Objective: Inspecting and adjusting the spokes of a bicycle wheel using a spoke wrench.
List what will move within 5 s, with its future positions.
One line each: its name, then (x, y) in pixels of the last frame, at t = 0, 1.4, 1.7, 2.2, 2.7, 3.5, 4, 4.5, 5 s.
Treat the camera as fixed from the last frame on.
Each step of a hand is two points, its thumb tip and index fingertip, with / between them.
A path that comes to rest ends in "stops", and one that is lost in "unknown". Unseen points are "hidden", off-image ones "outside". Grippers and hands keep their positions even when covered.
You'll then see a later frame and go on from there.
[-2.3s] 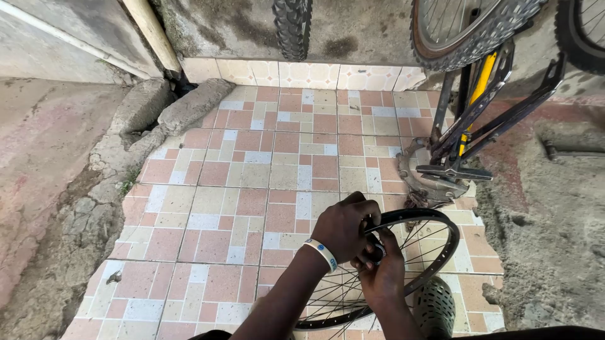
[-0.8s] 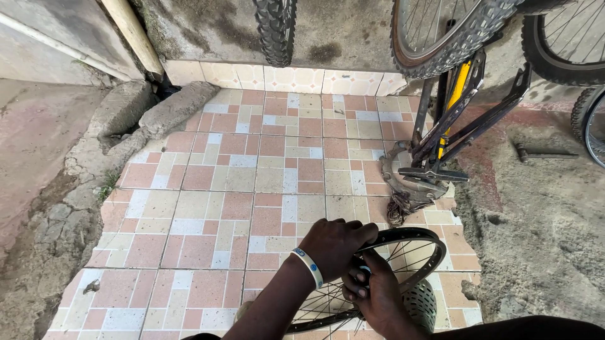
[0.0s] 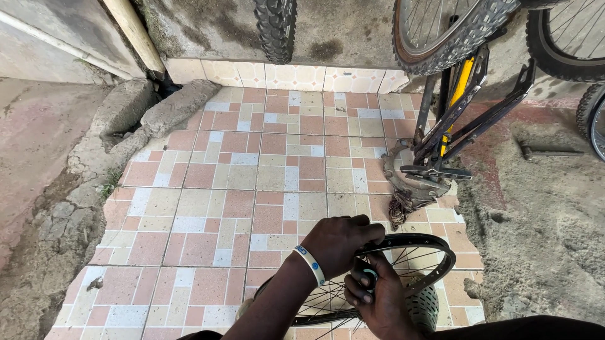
black spoked bicycle wheel without tire: (355, 281) (347, 278) (350, 276) (351, 280) (348, 280) (335, 269) stops
round silver spoke wrench: (370, 277) hidden hidden (390, 258) (390, 262) (376, 250) (369, 238) (380, 232) (386, 232)
left hand: (359, 252)/(372, 241) (347, 231)/(351, 219) (363, 225)/(361, 218) (348, 228)/(349, 223) (347, 233)/(347, 228) (318, 208)/(316, 205) (318, 214)/(318, 208) (322, 217)/(321, 212) (319, 219)/(321, 211)
right hand: (366, 253)/(363, 270) (380, 253)/(379, 251) (399, 231)/(399, 230) (384, 236)/(387, 242) (380, 239)/(385, 244) (373, 244)/(366, 243) (385, 239)/(358, 227) (372, 246)/(376, 237) (376, 246)/(396, 233)

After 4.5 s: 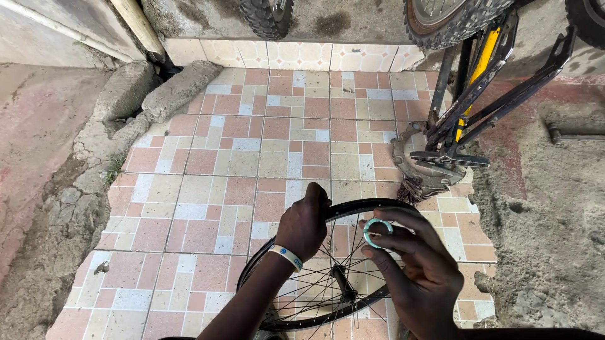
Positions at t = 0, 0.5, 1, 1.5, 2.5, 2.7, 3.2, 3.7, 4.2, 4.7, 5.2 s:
round silver spoke wrench: (378, 233) (384, 233) (394, 226) (394, 224) (364, 221) (362, 220) (360, 218) (360, 220) (359, 217) (362, 221) (367, 221)
left hand: (321, 209)/(320, 203) (318, 211)/(320, 202) (318, 212)/(320, 202) (322, 208)/(320, 202) (333, 200)/(328, 198) (332, 200)/(327, 199) (323, 201)/(322, 199) (326, 203)/(323, 201) (327, 205)/(326, 201) (329, 208)/(328, 203) (336, 207)/(333, 204)
right hand: (368, 248)/(372, 239) (373, 247)/(396, 236) (383, 244)/(412, 219) (381, 241)/(411, 211) (355, 230)/(373, 226) (352, 227)/(368, 220) (348, 225)/(363, 211) (375, 218)/(369, 218) (359, 222)/(360, 210) (370, 218)/(359, 229) (374, 225)/(353, 236)

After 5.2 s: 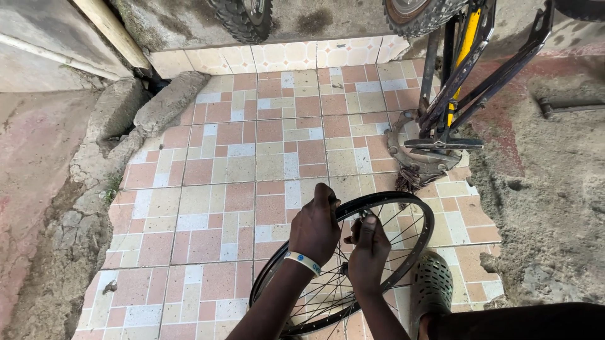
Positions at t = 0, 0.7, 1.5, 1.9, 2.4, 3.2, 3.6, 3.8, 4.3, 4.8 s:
black spoked bicycle wheel without tire: (343, 265) (344, 266) (349, 270) (348, 270) (348, 269) (350, 270) (348, 274) (344, 266) (346, 267) (356, 277)
left hand: (333, 204)/(330, 202) (329, 205)/(327, 204) (344, 208)/(339, 209) (343, 209)/(339, 210) (342, 220)/(340, 209) (345, 222)/(344, 210) (356, 222)/(346, 216) (343, 208)/(337, 207) (346, 211)/(341, 207) (364, 233)/(362, 218)
right hand: (372, 218)/(352, 231) (361, 216)/(354, 223) (379, 218)/(372, 215) (377, 219)/(367, 217) (379, 217)/(370, 223) (376, 225)/(378, 232) (373, 233)/(376, 235) (359, 225)/(358, 225) (382, 212)/(378, 208) (401, 216)/(413, 211)

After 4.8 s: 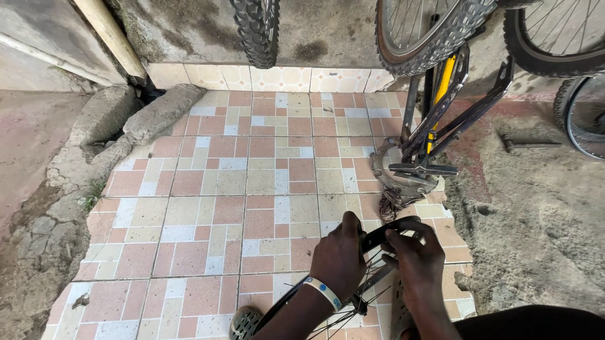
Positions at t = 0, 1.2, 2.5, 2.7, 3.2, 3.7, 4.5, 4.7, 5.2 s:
black spoked bicycle wheel without tire: (348, 288) (363, 299) (352, 291) (356, 287) (380, 313) (377, 318) (371, 269) (373, 257) (371, 252)
left hand: (357, 247)/(355, 232) (384, 286)/(385, 267) (365, 239)/(368, 237) (359, 237)/(361, 235) (298, 250)/(300, 250) (305, 253)/(306, 244) (310, 245)/(308, 252) (316, 223)/(313, 240) (337, 227)/(345, 211)
right hand: (389, 232)/(400, 228) (427, 259)/(433, 263) (380, 242)/(379, 243) (376, 244)/(370, 237) (410, 280)/(405, 299) (397, 314)/(394, 327) (386, 203)/(396, 215) (373, 219)/(380, 205) (348, 270)/(359, 253)

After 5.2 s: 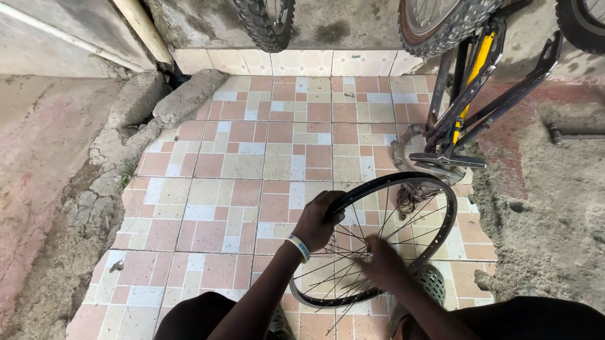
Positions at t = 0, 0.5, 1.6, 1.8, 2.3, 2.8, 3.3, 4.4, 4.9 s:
black spoked bicycle wheel without tire: (372, 242) (347, 250) (350, 254) (345, 258) (345, 257) (351, 256) (359, 257) (350, 244) (354, 261)
left hand: (339, 215)/(348, 199) (330, 205)/(339, 188) (337, 214)/(355, 195) (330, 210)/(347, 195) (307, 235)/(301, 227) (300, 218)/(320, 204) (338, 220)/(353, 197) (327, 199)/(337, 189) (326, 202)/(318, 192)
right hand: (352, 258)/(365, 242) (388, 219)/(380, 240) (338, 269)/(339, 258) (322, 293)/(330, 284) (383, 226)/(379, 243) (412, 260)/(438, 257) (333, 260)/(339, 241) (420, 274)/(431, 283) (392, 214)/(386, 215)

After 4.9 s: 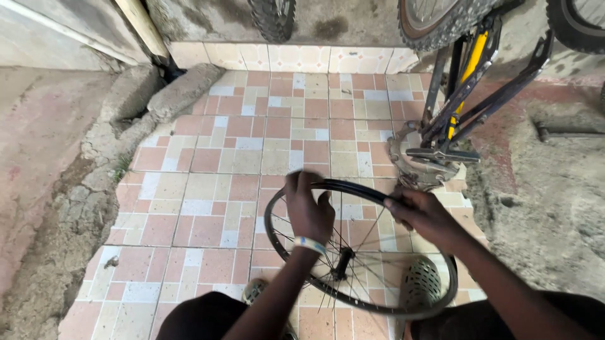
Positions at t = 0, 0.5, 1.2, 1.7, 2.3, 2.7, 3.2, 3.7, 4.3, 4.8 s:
black spoked bicycle wheel without tire: (355, 251) (352, 260) (362, 208) (374, 222) (371, 237) (361, 230) (371, 224) (363, 193) (351, 182) (355, 189)
left hand: (328, 194)/(320, 184) (350, 217)/(352, 224) (369, 232)/(367, 224) (299, 170)/(298, 176) (315, 165)/(310, 169) (308, 161)/(303, 165) (312, 173)/(308, 178) (272, 153)/(280, 157) (223, 149)/(240, 155) (215, 154)/(233, 164)
right hand: (392, 206)/(386, 207) (366, 230)/(360, 222) (364, 195)/(370, 163) (363, 199)/(358, 197) (370, 199)/(371, 204) (373, 206)/(361, 201) (370, 199)/(367, 201) (436, 158)/(428, 157) (382, 202)/(380, 202) (378, 194)/(379, 192)

